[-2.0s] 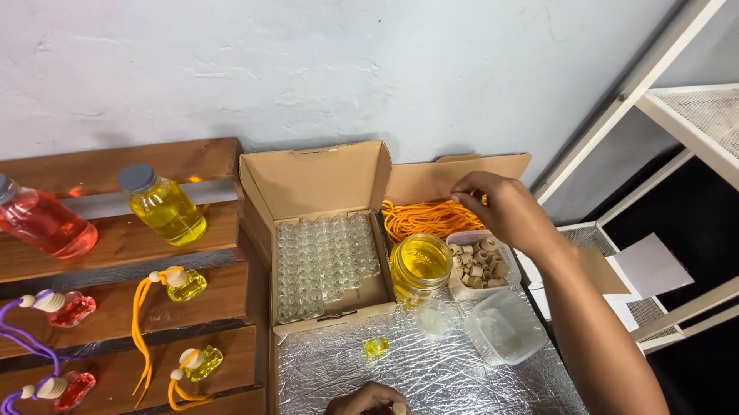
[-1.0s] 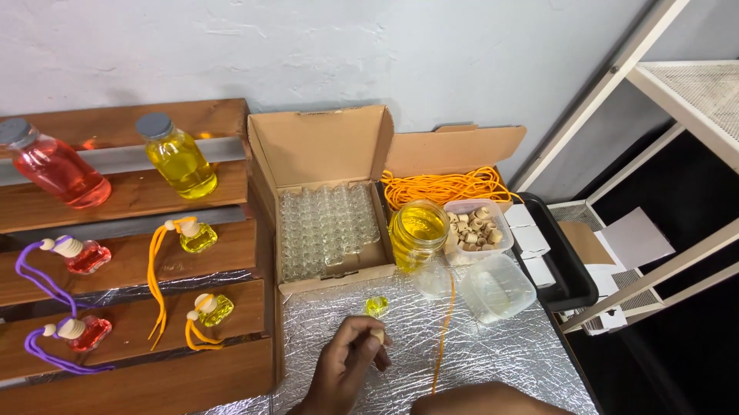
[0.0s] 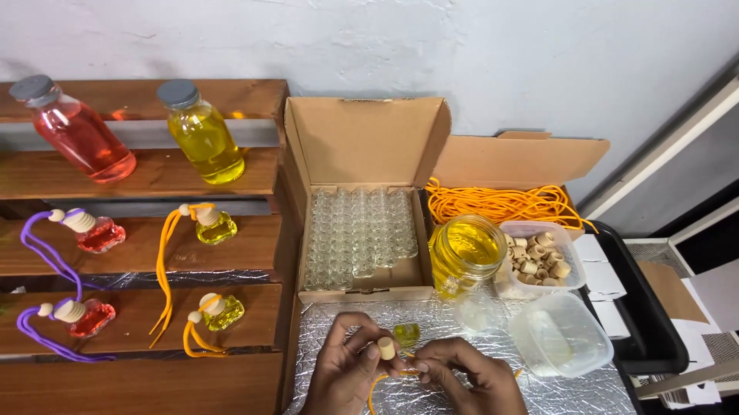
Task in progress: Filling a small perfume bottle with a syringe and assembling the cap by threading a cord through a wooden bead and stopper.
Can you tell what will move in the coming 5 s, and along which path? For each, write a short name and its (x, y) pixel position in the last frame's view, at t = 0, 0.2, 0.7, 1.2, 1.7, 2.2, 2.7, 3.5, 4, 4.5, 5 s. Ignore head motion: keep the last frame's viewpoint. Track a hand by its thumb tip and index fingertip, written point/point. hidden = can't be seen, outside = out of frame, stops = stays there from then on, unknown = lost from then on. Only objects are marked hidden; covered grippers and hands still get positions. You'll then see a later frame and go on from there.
orange cord: (374, 385) (410, 394) (412, 396) (406, 396) (413, 398) outside outside outside (401, 404) (395, 395) (394, 394)
ribbed wooden cap: (386, 347) (392, 350) (389, 348) (399, 359) (399, 366) (403, 391) (400, 383) (396, 372) (395, 362) stops
left hand: (379, 350)/(379, 338) (388, 358)/(392, 344) (384, 354)/(394, 337) (398, 369)/(401, 349) (402, 382)/(395, 363) (417, 413)/(400, 383) (413, 403)/(397, 378) (403, 387)/(394, 362) (393, 373)/(389, 354) (390, 371)/(391, 354) (384, 364)/(387, 363)
right hand: (421, 367)/(419, 355) (418, 370)/(415, 357) (424, 366)/(422, 359) (418, 372)/(419, 366) (415, 371)/(411, 368) (403, 386)/(394, 385) (403, 380)/(392, 376) (411, 373)/(396, 362) (410, 378)/(403, 357) (405, 388)/(402, 357) (405, 386)/(402, 359)

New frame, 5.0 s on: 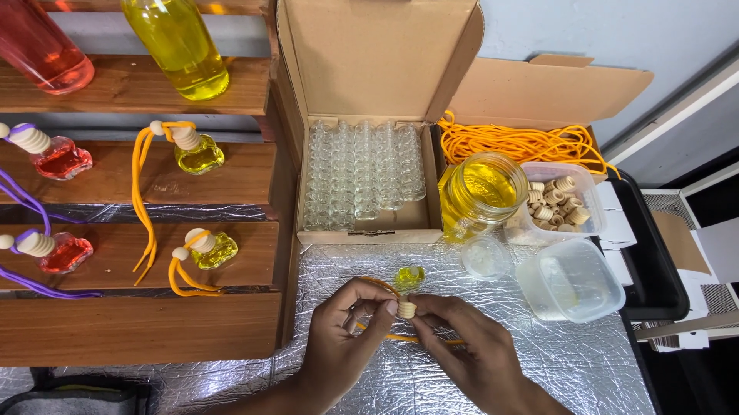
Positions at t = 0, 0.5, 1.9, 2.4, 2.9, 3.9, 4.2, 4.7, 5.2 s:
orange cord: (403, 338) (401, 349) (426, 389) (412, 358) (407, 364) (396, 357) (393, 351) (388, 356) (395, 347)
ribbed wooden cap: (405, 309) (412, 312) (420, 305) (442, 293) (431, 302) (412, 298) (408, 297) (392, 306) (400, 307)
small uncapped bottle of yellow perfume: (409, 277) (409, 277) (409, 277) (409, 277) (391, 260) stops
left hand: (393, 308)/(396, 307) (383, 314)/(383, 314) (398, 359)/(398, 359) (384, 312)/(401, 306) (387, 292)/(397, 283) (398, 298)/(404, 288) (395, 303)/(398, 293) (381, 304)/(385, 297) (388, 307)/(392, 305)
right hand: (414, 330)/(413, 303) (416, 330)/(412, 302) (423, 322)/(426, 300) (443, 306)/(449, 287) (432, 315)/(437, 295) (413, 311)/(412, 292) (408, 316)/(411, 294) (398, 328)/(396, 300) (401, 326)/(401, 302)

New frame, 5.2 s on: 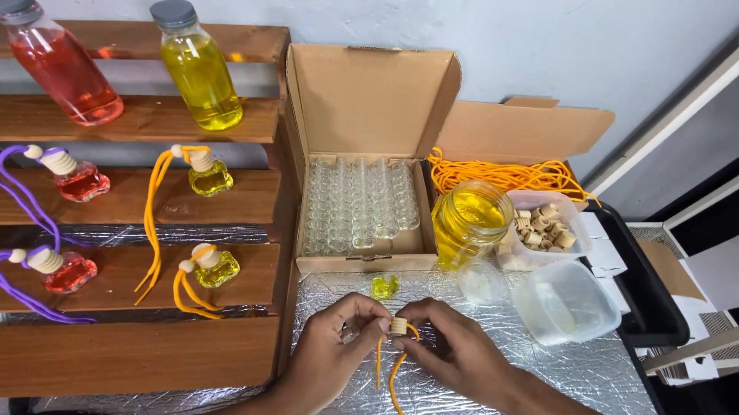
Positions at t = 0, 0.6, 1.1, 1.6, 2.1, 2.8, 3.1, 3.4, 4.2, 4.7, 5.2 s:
orange cord: (395, 369) (396, 366) (397, 359) (399, 355) (399, 347) (410, 335) (418, 333) (418, 334) (421, 334) (415, 347) (419, 318)
ribbed wooden cap: (398, 326) (406, 317) (406, 312) (407, 312) (407, 309) (413, 303) (415, 301) (415, 303) (417, 302) (406, 319) (408, 315)
left hand: (386, 327)/(390, 324) (389, 332)/(399, 311) (389, 334)/(398, 311) (392, 332)/(400, 309) (389, 330)/(400, 309) (388, 333)/(404, 300) (383, 340)/(408, 297) (391, 342)/(408, 298) (398, 360)/(408, 297) (399, 339)/(401, 322) (388, 334)/(399, 315)
right hand: (400, 347)/(400, 322) (407, 334)/(404, 314) (409, 327)/(405, 308) (409, 326)/(408, 307) (407, 327)/(407, 307) (412, 319)/(414, 298) (413, 316)/(414, 298) (414, 319)/(415, 299) (416, 316)/(416, 296) (409, 335)/(406, 310) (410, 330)/(408, 308)

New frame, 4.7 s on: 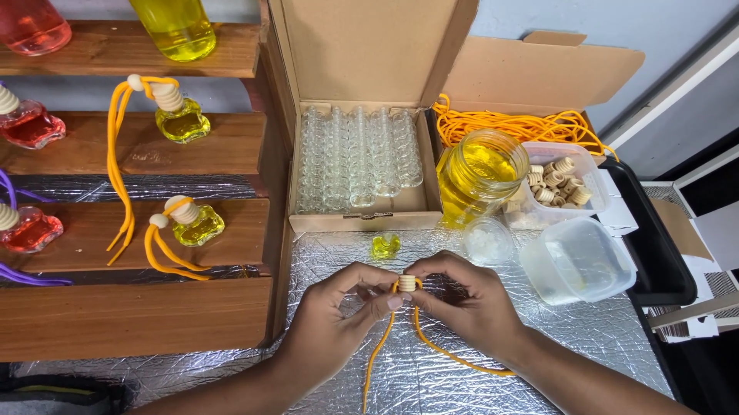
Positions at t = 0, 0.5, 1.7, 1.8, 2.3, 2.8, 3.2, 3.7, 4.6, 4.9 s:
orange cord: (416, 311) (420, 281) (400, 286) (398, 290) (396, 285) (388, 341) (387, 341) (409, 315) (414, 336) (414, 338)
ribbed wooden cap: (406, 282) (409, 278) (413, 277) (411, 283) (411, 284) (404, 321) (407, 321) (411, 286) (412, 271) (412, 274)
left hand: (399, 303)/(402, 285) (387, 298)/(399, 278) (398, 303)/(408, 280) (396, 301)/(404, 288) (390, 298)/(400, 279) (402, 319)/(397, 294) (404, 323)/(392, 297) (406, 324)/(401, 322) outside outside
right hand: (410, 298)/(407, 273) (411, 294)/(409, 271) (415, 292)/(414, 266) (413, 298)/(412, 272) (408, 303)/(409, 278) (395, 348)/(399, 305) (408, 330)/(394, 314) (417, 296)/(409, 277) (418, 275)/(405, 259) (420, 274)/(405, 264)

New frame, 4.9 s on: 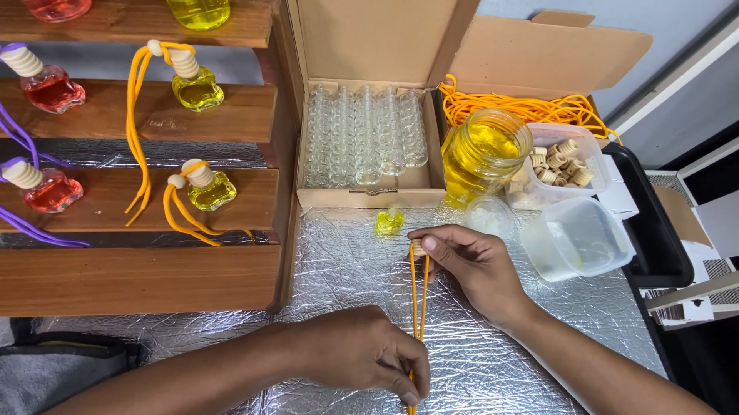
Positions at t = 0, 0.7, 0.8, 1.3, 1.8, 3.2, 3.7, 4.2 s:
orange cord: (419, 305) (419, 309) (419, 310) (420, 308) (425, 306) (405, 262) (406, 262) (400, 281)
ribbed wooden cap: (418, 247) (419, 245) (420, 242) (427, 233) (429, 231) (412, 261) (414, 259) (409, 281)
left hand: (414, 404)/(423, 396) (418, 409)/(423, 403) (418, 408)/(426, 401) (414, 412)/(424, 405) outside (401, 271)/(406, 259) (400, 272)/(408, 256) (397, 271)/(394, 267)
right hand: (426, 246)/(411, 238) (426, 241)/(410, 234) (428, 240)/(413, 231) (436, 233)/(424, 224) (439, 230)/(428, 222) (422, 259)/(406, 249) (423, 258)/(408, 247) (418, 281)/(407, 267)

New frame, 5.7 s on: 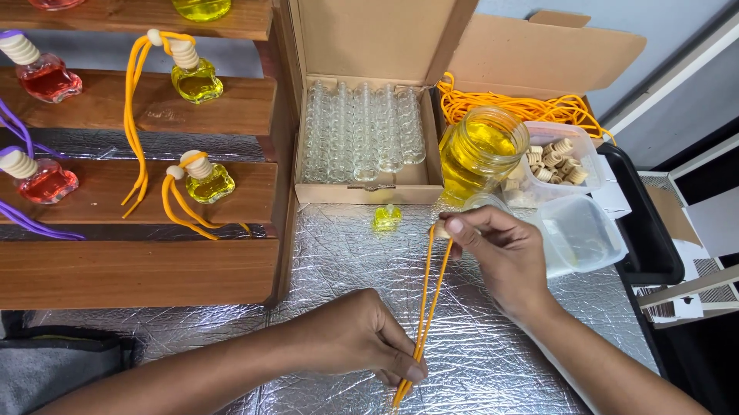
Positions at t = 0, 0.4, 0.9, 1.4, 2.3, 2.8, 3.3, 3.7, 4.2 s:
orange cord: (431, 305) (434, 308) (433, 304) (430, 309) (421, 279) (431, 285) (410, 264) (392, 271) (393, 272)
ribbed wooden cap: (441, 229) (443, 223) (447, 216) (438, 226) (397, 261) (396, 263) (395, 261) (397, 270) (404, 271)
left hand: (423, 377)/(428, 371) (428, 408)/(419, 410) outside/(407, 414) outside (399, 275)/(398, 262) (400, 278)/(399, 263) (397, 277)/(398, 257) (402, 283)/(384, 252) (391, 253)/(393, 252)
right hand: (450, 227)/(444, 225) (452, 221)/(446, 220) (454, 215)/(449, 211) (445, 224)/(439, 222) (409, 265)/(404, 262) (410, 268)/(401, 259) (412, 263)/(403, 257) (406, 276)/(395, 261) (409, 274)/(393, 256)

